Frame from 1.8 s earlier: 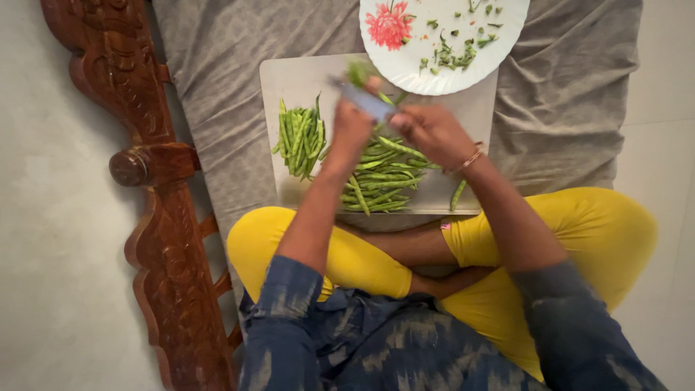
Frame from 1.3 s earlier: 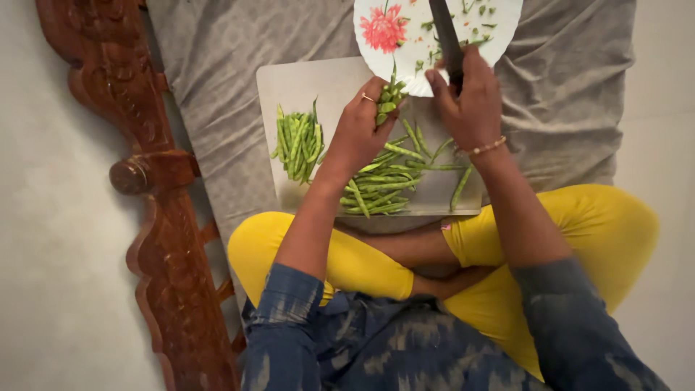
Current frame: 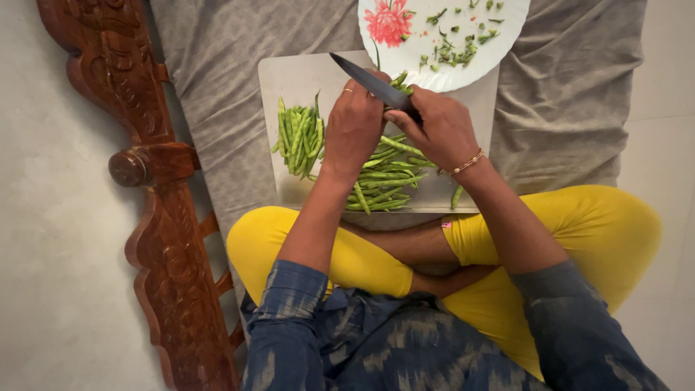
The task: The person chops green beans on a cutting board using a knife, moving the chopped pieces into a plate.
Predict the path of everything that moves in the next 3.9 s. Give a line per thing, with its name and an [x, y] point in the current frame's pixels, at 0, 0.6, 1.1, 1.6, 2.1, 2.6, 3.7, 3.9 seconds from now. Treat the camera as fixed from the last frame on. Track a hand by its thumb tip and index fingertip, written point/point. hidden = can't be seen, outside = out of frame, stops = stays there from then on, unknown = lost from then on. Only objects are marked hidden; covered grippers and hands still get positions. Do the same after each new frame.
black-handled kitchen knife: [391, 95] [382, 103] [368, 140] [459, 46] [406, 86] [478, 34] [410, 86] [408, 85]
bunch of green beans: [393, 87] [385, 82] [337, 68] [402, 98] [394, 109] [404, 98] [397, 107] [395, 107]
left hand: [385, 106]/[386, 82] [375, 99]/[377, 75] [331, 73]/[327, 56] [396, 117]/[391, 90] [383, 111]/[385, 106] [392, 118]/[393, 89] [398, 117]/[392, 92] [399, 112]/[389, 90]
right hand: [388, 114]/[417, 111] [384, 117]/[408, 128] [385, 152]/[396, 152] [439, 64]/[459, 62] [403, 107]/[420, 97] [448, 53]/[484, 58] [413, 101]/[440, 107] [408, 105]/[437, 109]

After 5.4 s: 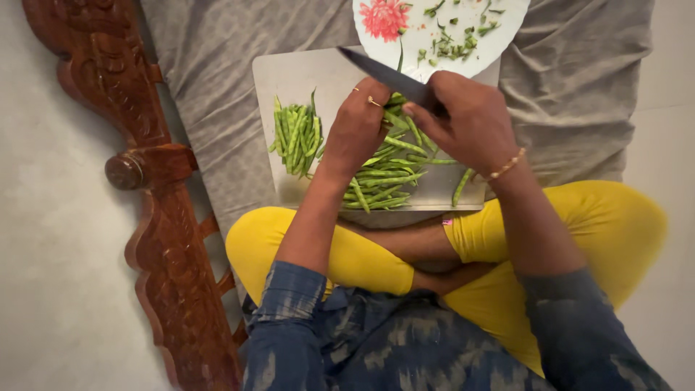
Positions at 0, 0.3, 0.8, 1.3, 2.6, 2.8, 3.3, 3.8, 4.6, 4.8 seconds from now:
black-handled kitchen knife: [407, 87] [400, 89] [393, 91] [387, 96] [389, 100] [388, 98] [381, 103] [380, 143] [423, 74] [419, 72]
bunch of green beans: [393, 111] [393, 115] [392, 118] [390, 122] [385, 112] [390, 102] [387, 96] [303, 77] [376, 111] [388, 108]
left hand: [389, 119]/[394, 88] [382, 119]/[388, 99] [380, 131]/[394, 98] [383, 134]/[388, 106] [379, 111]/[387, 98] [376, 110]/[381, 98] [371, 101]/[376, 92] [309, 81]/[303, 64] [393, 126]/[398, 102] [401, 123]/[400, 90]
right hand: [409, 112]/[439, 103] [405, 115]/[431, 101] [405, 115]/[429, 98] [398, 115]/[423, 105] [387, 118]/[422, 118] [385, 114]/[422, 120] [385, 113]/[412, 127] [394, 168]/[410, 171] [427, 99]/[426, 88] [424, 101]/[427, 93]

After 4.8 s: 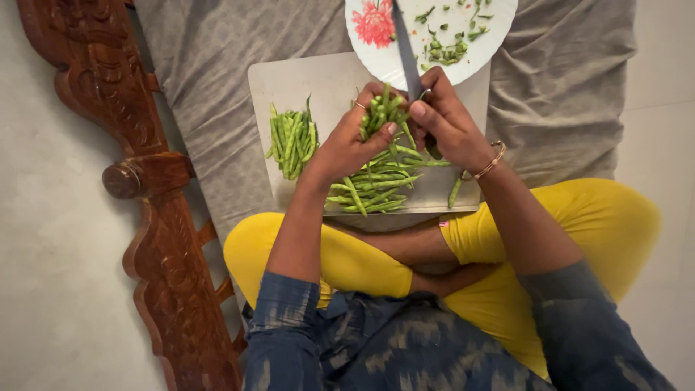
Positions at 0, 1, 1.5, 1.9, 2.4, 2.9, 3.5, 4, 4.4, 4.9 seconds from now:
black-handled kitchen knife: [412, 76] [466, 46] [442, 58] [412, 71] [419, 78] [421, 80] [426, 80] [424, 80] [426, 75] [435, 79]
bunch of green beans: [382, 112] [339, 83] [358, 102] [368, 116] [389, 131] [416, 127] [424, 125] [403, 127] [378, 109] [383, 101]
left hand: [395, 126]/[394, 93] [356, 93]/[350, 69] [355, 77]/[371, 81] [392, 108]/[384, 105] [424, 126]/[405, 112] [444, 138]/[422, 97] [445, 144]/[435, 88] [432, 121]/[422, 104] [406, 100]/[393, 81] [418, 137]/[392, 53]
right hand: [417, 104]/[420, 96] [442, 75]/[475, 65] [425, 68]/[422, 63] [432, 79]/[391, 81] [431, 82]/[401, 81] [424, 97]/[405, 80] [433, 92]/[410, 81] [425, 90]/[407, 90] [435, 82]/[409, 85] [407, 110]/[414, 88]

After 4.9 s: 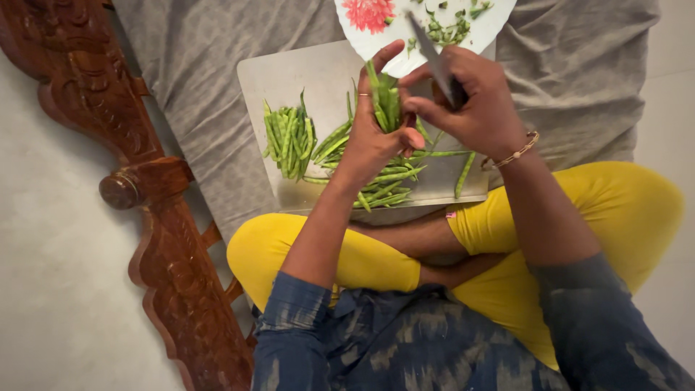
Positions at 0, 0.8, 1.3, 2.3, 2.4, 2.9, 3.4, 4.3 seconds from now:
black-handled kitchen knife: [440, 71] [503, 37] [415, 86] [404, 98] [403, 99] [433, 66] [429, 68] [431, 61]
bunch of green beans: [384, 100] [388, 95] [366, 93] [358, 88] [358, 87] [359, 83] [360, 83] [352, 82]
left hand: [423, 140]/[392, 44] [422, 113]/[398, 51] [370, 78]/[359, 55] [366, 76]/[341, 55] [367, 77]/[340, 55] [379, 76]/[360, 52] [396, 78]/[379, 70] [365, 63]/[356, 72]
right hand: [410, 106]/[417, 82] [449, 55]/[467, 50] [396, 124]/[413, 84] [384, 117]/[397, 84] [381, 120]/[396, 87] [396, 86]/[403, 80] [402, 83]/[405, 85] [413, 80]/[413, 70]

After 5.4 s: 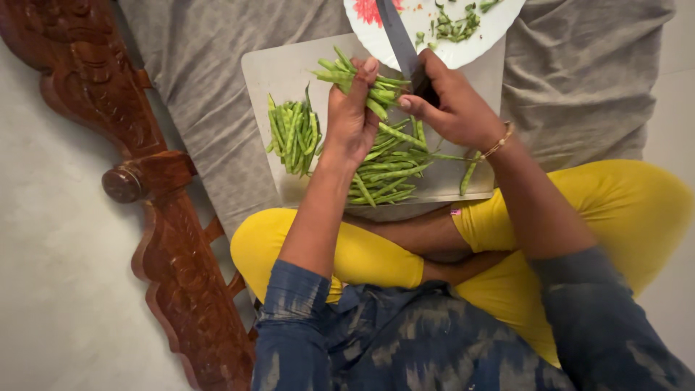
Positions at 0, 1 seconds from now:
black-handled kitchen knife: [406, 56] [474, 26]
bunch of green beans: [362, 84] [347, 73]
right hand: [400, 103]/[413, 76] [453, 46]/[460, 56]

